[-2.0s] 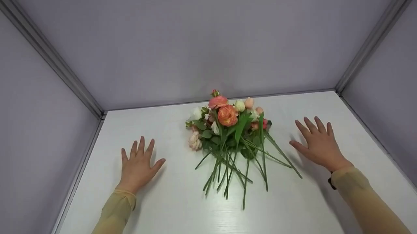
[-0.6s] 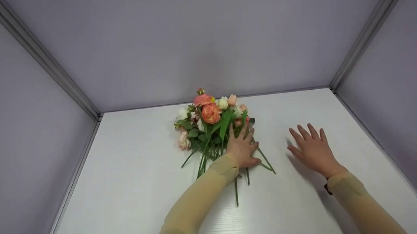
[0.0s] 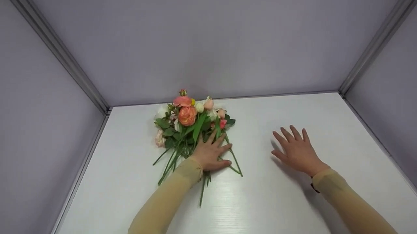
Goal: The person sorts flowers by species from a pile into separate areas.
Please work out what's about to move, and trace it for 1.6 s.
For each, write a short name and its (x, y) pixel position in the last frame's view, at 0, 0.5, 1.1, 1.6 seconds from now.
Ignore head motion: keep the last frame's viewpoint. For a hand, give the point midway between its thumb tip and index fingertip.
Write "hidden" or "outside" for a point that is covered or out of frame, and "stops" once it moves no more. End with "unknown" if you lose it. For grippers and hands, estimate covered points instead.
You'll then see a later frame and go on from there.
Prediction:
right hand: (272, 141) (260, 143) (252, 140) unknown

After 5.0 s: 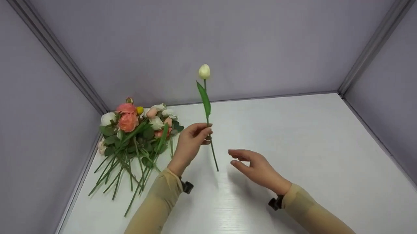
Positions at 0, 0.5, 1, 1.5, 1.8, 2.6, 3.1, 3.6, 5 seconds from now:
white tulip: (208, 119) (223, 124) (224, 128) (225, 128) (226, 128) (230, 128) (278, 118) (330, 118) (333, 125)
left hand: (211, 127) (226, 133) (227, 137) (228, 137) (228, 139) (233, 139) (257, 163) unknown
right hand: (231, 156) (230, 162) (230, 166) (230, 167) (230, 167) (235, 159) (285, 144) (335, 141) (346, 143)

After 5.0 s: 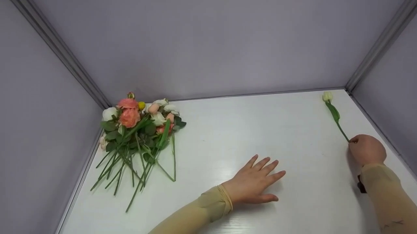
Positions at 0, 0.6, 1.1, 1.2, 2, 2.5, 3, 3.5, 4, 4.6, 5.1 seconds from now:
pink tulip: (161, 145) (161, 145) (161, 145) (161, 145) (162, 147) (200, 132) (227, 126) (228, 127) (228, 130) (228, 130) (245, 125)
left hand: (282, 183) (229, 152) (157, 149) (158, 150) (162, 149) (202, 135) (229, 130) (230, 131) (231, 135) (231, 135) (244, 139)
right hand: (351, 143) (309, 135) (221, 157) (201, 166) (189, 176) (218, 164) (229, 165) (228, 168) (229, 167) (231, 164) (251, 153)

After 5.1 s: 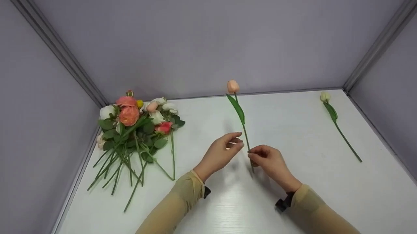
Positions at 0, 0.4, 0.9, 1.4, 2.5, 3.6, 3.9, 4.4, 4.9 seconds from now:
pink tulip: (244, 125) (301, 114) (330, 122) stops
white rose spray: (172, 133) (172, 133) (172, 133) (172, 133) (172, 133) (172, 134) (182, 133) (218, 122) (232, 125)
left hand: (243, 138) (273, 167) (291, 180) unknown
right hand: (250, 153) (307, 136) (338, 142) (342, 140) (295, 132) (201, 177) (213, 172) (225, 168) (230, 181)

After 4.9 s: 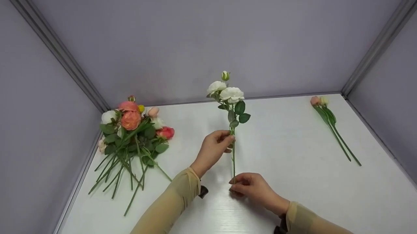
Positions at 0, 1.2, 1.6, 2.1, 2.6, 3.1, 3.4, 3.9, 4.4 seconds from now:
white rose spray: (233, 127) (232, 135) (235, 135) (243, 132) (290, 124) (285, 123) (286, 123) stops
left hand: (235, 135) (234, 144) (237, 145) (246, 142) (260, 171) (260, 175) (260, 175) unknown
right hand: (231, 184) (234, 179) (237, 174) (246, 169) (292, 150) stops

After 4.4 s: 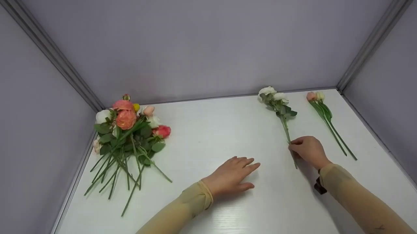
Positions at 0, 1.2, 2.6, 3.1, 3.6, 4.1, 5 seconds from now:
pink tulip with two leaves: (127, 134) (127, 134) (166, 134) (219, 128) (221, 130) (222, 132) (227, 135)
left hand: (257, 173) (155, 140) (162, 138) (220, 133) (224, 132) (225, 133) (229, 136)
right hand: (288, 145) (233, 151) (206, 167) (221, 164) (228, 169) (230, 173) (234, 165)

